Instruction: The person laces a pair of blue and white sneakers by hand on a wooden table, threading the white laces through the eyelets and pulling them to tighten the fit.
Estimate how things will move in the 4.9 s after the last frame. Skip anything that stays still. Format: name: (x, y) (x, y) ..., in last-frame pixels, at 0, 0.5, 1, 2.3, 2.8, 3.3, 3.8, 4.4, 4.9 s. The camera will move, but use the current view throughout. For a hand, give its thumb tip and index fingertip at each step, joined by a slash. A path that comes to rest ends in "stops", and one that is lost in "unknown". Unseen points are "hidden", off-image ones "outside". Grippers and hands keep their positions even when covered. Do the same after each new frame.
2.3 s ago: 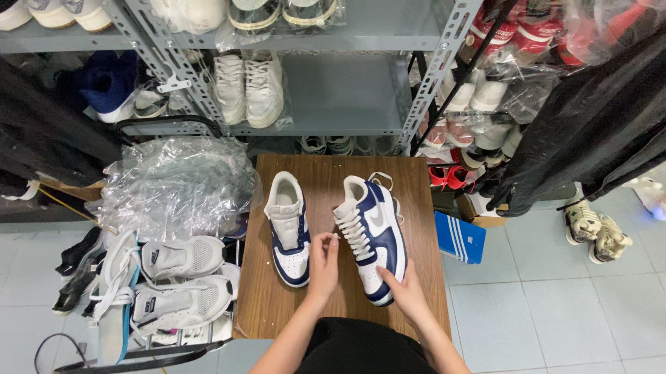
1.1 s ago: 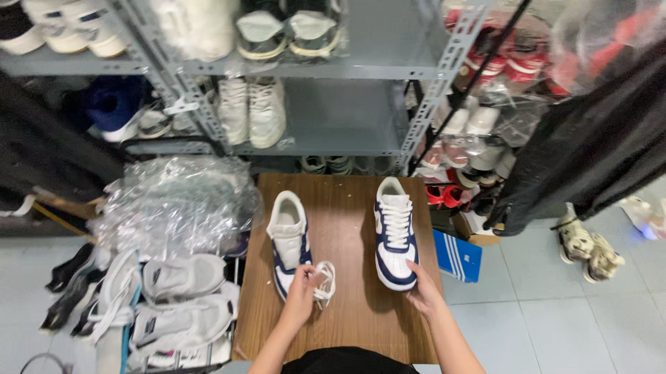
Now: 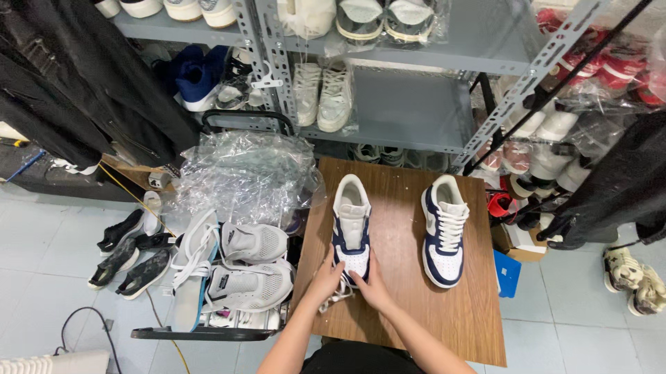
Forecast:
navy and white sneaker: (352, 229) (366, 238) stops
white shoelace: (339, 292) (326, 281) (326, 281) (382, 241) (370, 234) (370, 241) (341, 246) (340, 246) (349, 256)
left hand: (343, 265)/(330, 245) (372, 285)/(340, 248) (375, 288)/(344, 248) (236, 204)/(248, 198) (194, 214)/(191, 204) (270, 229)/(260, 218) (397, 258)/(397, 266) (399, 270)/(393, 273) (317, 260)/(312, 255)
right hand: (352, 272)/(371, 246) (386, 247)/(400, 227) (362, 212)/(364, 203) (530, 240)/(526, 239) (572, 243)/(552, 253) (487, 237)/(476, 234) (421, 261)/(418, 255) (410, 269)/(407, 260) (448, 257)/(451, 251)

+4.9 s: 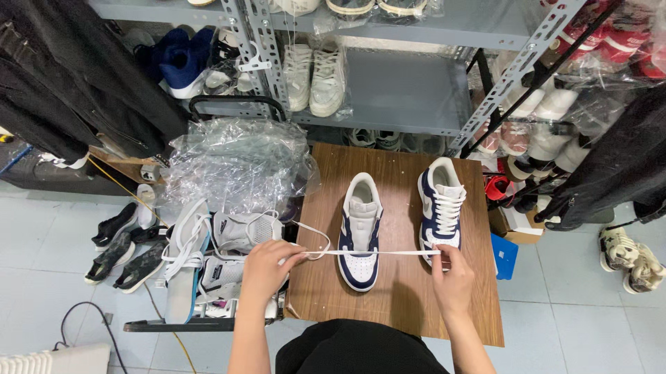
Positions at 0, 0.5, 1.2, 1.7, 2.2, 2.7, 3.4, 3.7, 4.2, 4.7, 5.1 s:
white shoelace: (338, 251) (339, 243) (321, 251) (345, 260) (316, 252) (310, 248) (309, 247) (310, 247) (308, 243) stops
left hand: (305, 255)/(301, 250) (286, 248)/(277, 237) (384, 273)/(389, 270) (340, 264)/(341, 264) (332, 268)/(327, 255) (364, 257)/(363, 240) (362, 256)/(362, 247) (364, 261)/(365, 247) (362, 248)/(362, 252) (365, 249)/(362, 248) (365, 251)/(357, 247)
right hand: (436, 251)/(439, 246) (446, 250)/(452, 249) (406, 254)/(409, 248) (447, 254)/(449, 245) (392, 261)/(390, 254) (379, 257)/(379, 252) (377, 255)/(378, 251) (372, 257)/(375, 247) (377, 248)/(369, 233) (374, 249)/(378, 236) (373, 250)/(378, 236)

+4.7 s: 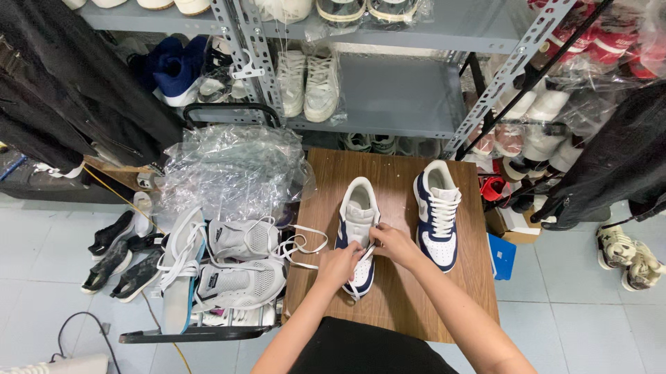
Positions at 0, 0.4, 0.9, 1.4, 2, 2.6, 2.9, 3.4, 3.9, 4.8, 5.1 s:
white shoelace: (306, 247) (305, 246) (301, 248) (297, 245) (309, 251) (392, 218) (384, 233) (355, 258) (338, 247) (383, 243) (382, 237)
left hand: (363, 252)/(360, 252) (362, 255)/(355, 251) (351, 237)/(345, 233) (350, 257)/(334, 251) (362, 280)/(347, 245) (367, 282)/(351, 252) (366, 274)/(350, 254) (335, 273)/(328, 272) (300, 233)/(296, 226) (375, 260)/(373, 219) (365, 240)/(369, 227)
right hand: (372, 252)/(375, 240) (371, 254)/(375, 239) (361, 259)/(367, 243) (356, 256)/(362, 249) (360, 245)/(364, 244) (583, 10)/(573, 19) (459, 114)/(480, 96) (368, 263)/(365, 253) (361, 262)/(364, 255) (405, 228)/(396, 247) (411, 234)/(403, 252)

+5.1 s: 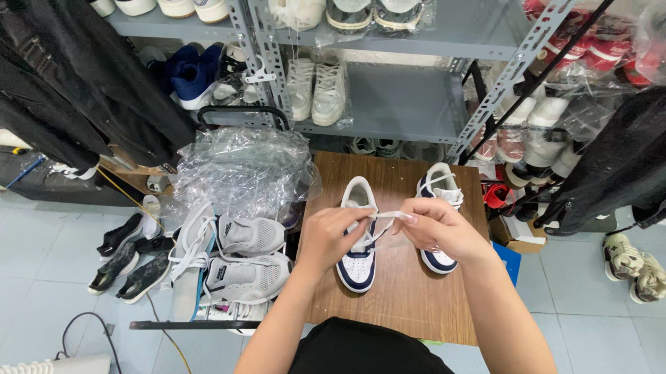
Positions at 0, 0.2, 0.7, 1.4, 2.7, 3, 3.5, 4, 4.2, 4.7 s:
white shoelace: (383, 220) (383, 223) (401, 235) (408, 236) (376, 272) (378, 273) (377, 273) stops
left hand: (366, 224)/(370, 212) (341, 212)/(342, 200) (328, 229)/(326, 232) (332, 249)/(331, 244) (341, 248)/(338, 239) (341, 246)/(339, 240) (342, 254)/(338, 250) (341, 250)/(337, 248) (342, 251)/(337, 249) (344, 255)/(339, 250)
right hand: (409, 215)/(402, 233) (435, 223)/(427, 245) (529, 218)/(514, 226) (576, 211)/(560, 227) (354, 248)/(353, 243) stops

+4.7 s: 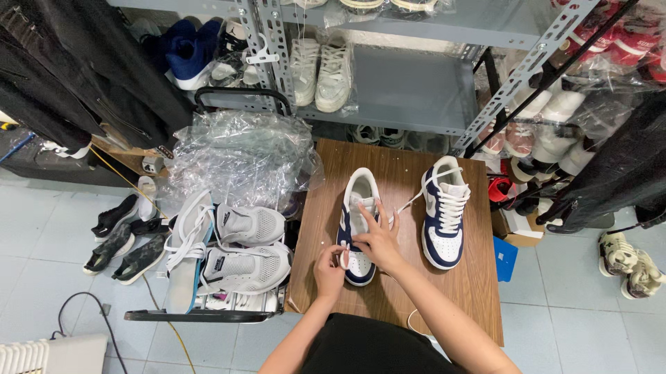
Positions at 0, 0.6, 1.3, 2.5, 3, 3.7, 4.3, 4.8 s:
navy and white sneaker: (360, 226) (360, 228) (361, 227) (362, 227) (363, 231) (363, 234) (377, 232) (377, 232)
white shoelace: (377, 269) (348, 258) (350, 253) (357, 258) (384, 257) (406, 236) (405, 226) (398, 230)
left hand: (346, 253)/(342, 248) (343, 248)/(342, 249) (348, 242)/(339, 239) (349, 247)/(352, 232) (359, 253)/(353, 235) (366, 208)/(357, 202) (406, 202)/(413, 197) (382, 178)/(391, 195)
right hand: (356, 247)/(355, 244) (356, 248)/(355, 244) (357, 248)/(356, 244) (358, 247)/(354, 239) (396, 199)/(398, 198) (444, 226)/(443, 222) (420, 207)/(421, 202) (404, 196)/(408, 194)

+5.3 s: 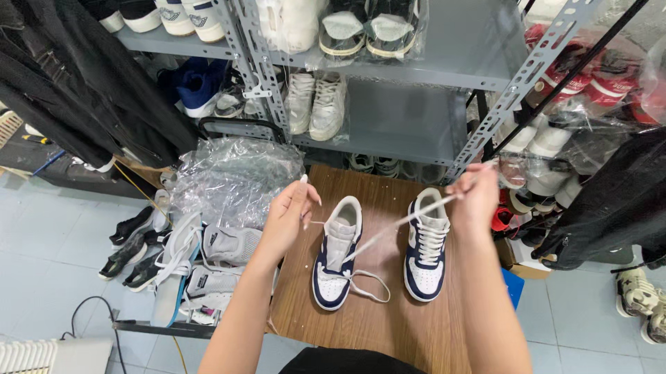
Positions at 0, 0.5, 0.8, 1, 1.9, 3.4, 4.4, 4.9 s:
navy and white sneaker: (337, 252) (337, 252) (337, 252) (337, 252) (337, 252) (359, 255) (367, 269) (360, 261)
white shoelace: (380, 237) (352, 251) (356, 263) (357, 260) (365, 271) (288, 184) (366, 200) (366, 224)
left hand: (304, 185)/(319, 198) (346, 225)/(365, 227) (352, 237)/(366, 241) (355, 239)/(367, 238) (368, 270)/(365, 259) (232, 140)/(241, 143) (352, 168)/(353, 123) (357, 293)/(355, 285)
right hand: (487, 166)/(471, 168) (354, 258)/(355, 272) (358, 273)/(359, 285) (365, 268)/(363, 259) (372, 262)/(370, 258) (385, 294)/(386, 294) (386, 314)/(386, 316) (366, 297)/(369, 283)

